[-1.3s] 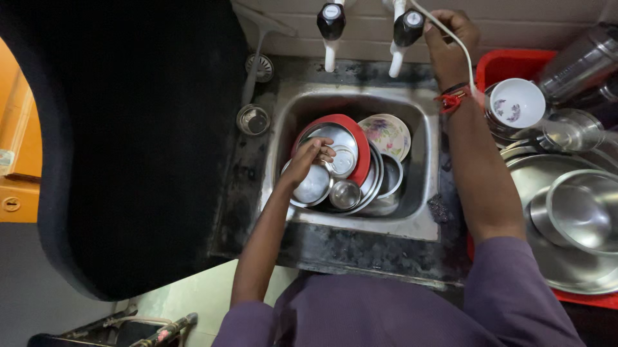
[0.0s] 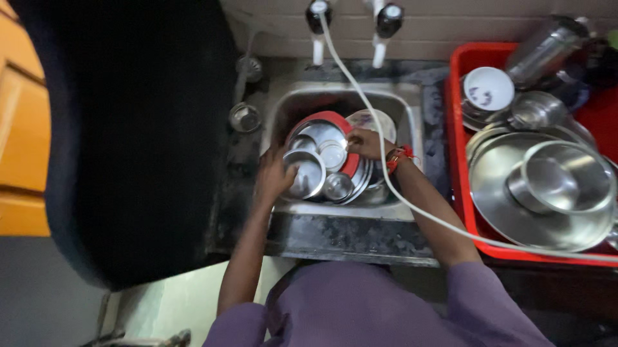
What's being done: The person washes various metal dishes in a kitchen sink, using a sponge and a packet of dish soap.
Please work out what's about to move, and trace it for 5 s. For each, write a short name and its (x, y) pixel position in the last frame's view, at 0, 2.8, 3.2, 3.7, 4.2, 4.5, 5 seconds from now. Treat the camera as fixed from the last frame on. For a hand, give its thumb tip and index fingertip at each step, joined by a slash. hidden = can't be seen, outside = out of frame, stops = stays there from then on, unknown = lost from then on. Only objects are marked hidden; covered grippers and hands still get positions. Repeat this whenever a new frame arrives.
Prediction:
yellow-green Vim dish soap pouch: hidden outside (381, 62) (360, 112) (330, 139) (321, 141) (322, 137)
small yellow pouch cap: hidden hidden (351, 35) (333, 93) (299, 127) (288, 134) (286, 126)
left hand: (297, 166)/(285, 144) (320, 151)/(310, 135) (262, 154)/(246, 138) (252, 148)/(249, 146) (281, 140)/(275, 129) (290, 137)/(291, 129) (288, 122)/(288, 135)
right hand: (350, 148)/(349, 138) (511, 5)/outside (399, 84)/(396, 64) (376, 126)/(370, 110) (351, 145)/(342, 134) (345, 147)/(335, 136) (350, 144)/(338, 133)

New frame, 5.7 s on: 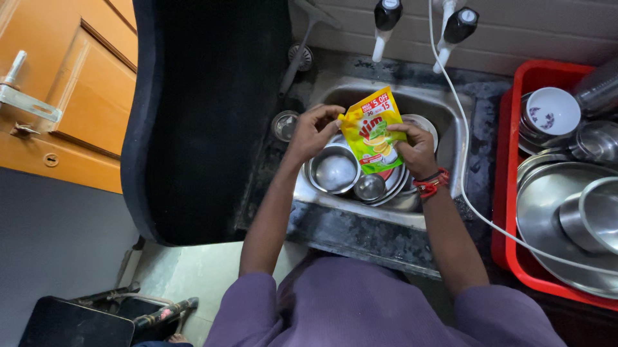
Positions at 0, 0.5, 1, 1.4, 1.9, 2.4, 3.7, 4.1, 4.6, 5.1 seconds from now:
yellow-green Vim dish soap pouch: (373, 130) (368, 129) (356, 127) (349, 112) (319, 108) stops
small yellow pouch cap: (340, 118) (335, 115) (317, 133) (306, 144) hidden hidden hidden hidden hidden hidden
left hand: (338, 124)/(341, 109) (335, 118)/(336, 106) (314, 108)/(316, 124) (300, 130)/(305, 128) (329, 129)/(331, 126) (328, 124)/(332, 120) (312, 111)/(311, 103) stops
right hand: (398, 142)/(388, 129) (394, 141)/(383, 128) (382, 137)/(371, 125) (373, 123)/(361, 110) (339, 112)/(341, 82) (331, 119)/(332, 112) (332, 114)/(332, 109) (332, 113)/(330, 107) stops

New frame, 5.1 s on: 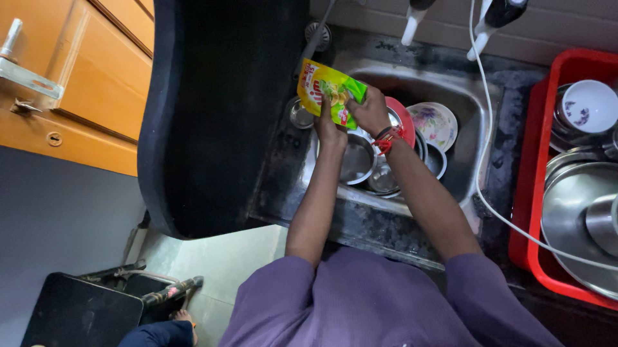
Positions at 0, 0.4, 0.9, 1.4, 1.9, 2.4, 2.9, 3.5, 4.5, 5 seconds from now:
left hand: (325, 97)/(323, 89) (329, 115)/(340, 112) (347, 146)/(344, 140) (359, 166)/(353, 152) (347, 151)/(345, 149) (343, 152)/(350, 148) (340, 151)/(342, 149) (344, 151)/(346, 151) (349, 153)/(352, 151) (350, 153)/(353, 151)

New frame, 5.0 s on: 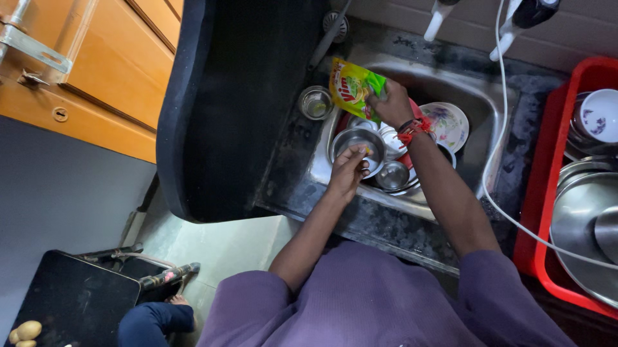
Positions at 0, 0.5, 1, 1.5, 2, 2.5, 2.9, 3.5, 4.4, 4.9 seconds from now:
yellow-green Vim dish soap pouch: (356, 90) (359, 90) (360, 90) (361, 92) (381, 101) (388, 100) (389, 101) (360, 93) (364, 104) (367, 102)
small yellow pouch cap: (368, 150) (368, 150) (368, 149) (367, 149) (358, 121) (347, 89) (359, 91) hidden hidden hidden
left hand: (362, 150)/(365, 148) (362, 150)/(365, 148) (362, 150)/(365, 146) (362, 149)/(364, 147) (341, 135)/(341, 129) (345, 94)/(346, 87) (354, 97)/(357, 88) (321, 89)/(321, 86) (312, 96)/(315, 88) (313, 112)/(316, 97)
right hand: (369, 97)/(371, 84) (371, 97)/(374, 84) (371, 97)/(374, 84) (374, 97)/(377, 84) (393, 113)/(395, 98) (405, 121)/(395, 104) (407, 121)/(403, 101) (377, 103)/(376, 91) (377, 111)/(380, 99) (380, 110)/(382, 99)

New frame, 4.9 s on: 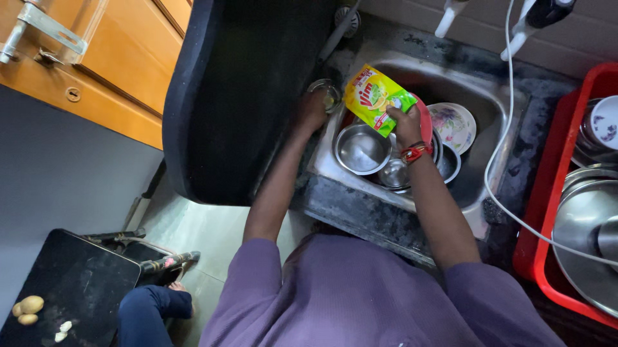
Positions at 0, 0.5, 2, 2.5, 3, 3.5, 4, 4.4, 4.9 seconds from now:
yellow-green Vim dish soap pouch: (378, 99) (385, 98) (456, 135) (417, 141) (420, 141) (421, 144) stops
left hand: (322, 106)/(326, 91) (327, 101)/(328, 88) (379, 133)/(391, 123) (363, 111)/(366, 96) (370, 123)/(375, 111) (373, 127)/(380, 116) (373, 131)/(379, 119) (374, 132)/(376, 124) (376, 126)/(376, 122)
right hand: (390, 108)/(393, 97) (398, 108)/(398, 98) (467, 149)/(469, 134) (429, 150)/(432, 137) (430, 150)/(433, 140) (430, 153)/(435, 143) (435, 156)/(439, 143) stops

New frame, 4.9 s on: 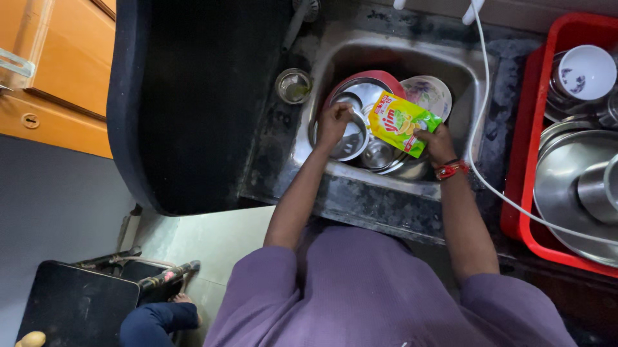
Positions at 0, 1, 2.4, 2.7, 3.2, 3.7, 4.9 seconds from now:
yellow-green Vim dish soap pouch: (403, 123) (397, 114) (411, 130) (417, 121) (403, 110) (401, 108) (407, 107)
small yellow pouch cap: (349, 112) (348, 104) (348, 113) (358, 109) (362, 97) stops
left hand: (352, 111)/(352, 107) (349, 108)/(349, 101) (349, 117)/(348, 112) (359, 115)/(356, 103) (359, 102)/(359, 89) (356, 99)/(358, 90) (360, 103)/(362, 93)
right hand: (415, 131)/(414, 119) (418, 126)/(408, 111) (426, 137)/(426, 123) (437, 132)/(431, 115) (428, 125)/(416, 107) (428, 124)/(415, 105) (430, 123)/(424, 103)

